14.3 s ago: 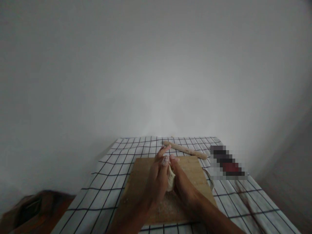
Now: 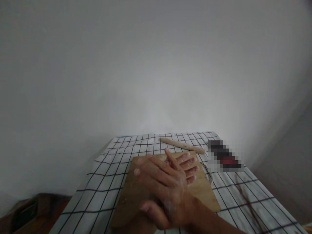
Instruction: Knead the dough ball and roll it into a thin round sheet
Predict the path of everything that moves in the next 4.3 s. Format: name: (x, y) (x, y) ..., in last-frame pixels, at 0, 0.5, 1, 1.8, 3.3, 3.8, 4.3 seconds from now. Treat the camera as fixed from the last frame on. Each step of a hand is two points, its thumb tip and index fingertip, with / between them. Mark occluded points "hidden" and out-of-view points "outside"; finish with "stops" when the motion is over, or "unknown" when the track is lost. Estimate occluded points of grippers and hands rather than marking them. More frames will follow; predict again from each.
pale dough ball: hidden (157, 167) hidden hidden hidden (164, 168) hidden
left hand: (162, 172)/(160, 152) (147, 145)/(157, 135) (164, 155)/(171, 145) (157, 152)/(167, 144) (148, 145)/(160, 136) unknown
right hand: (141, 206)/(135, 176) (139, 205)/(132, 174) (163, 168)/(154, 154) (161, 168)/(153, 152) (145, 192)/(136, 174) (162, 161)/(156, 149) (156, 174)/(147, 163)

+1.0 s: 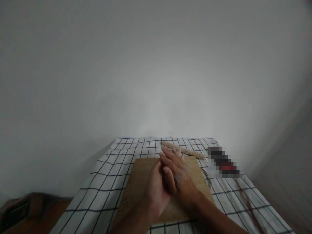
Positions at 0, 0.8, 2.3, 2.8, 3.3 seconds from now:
left hand: (168, 158)/(175, 149) (161, 154)/(170, 148) (153, 148)/(165, 140) unknown
right hand: (167, 171)/(159, 156) (165, 170)/(158, 154) (150, 191)/(143, 174) (167, 164)/(160, 152) (161, 175)/(152, 165)

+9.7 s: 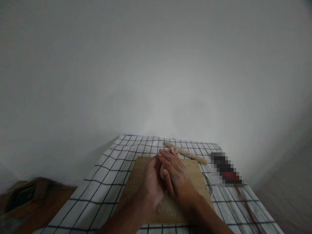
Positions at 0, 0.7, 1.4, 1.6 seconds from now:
pale dough ball: (163, 174) hidden hidden (172, 173)
left hand: (165, 156)/(174, 151) (175, 160)/(186, 152) unknown
right hand: (165, 173)/(156, 159) (149, 198)/(139, 184) (164, 171)/(157, 159) (187, 153)/(180, 147)

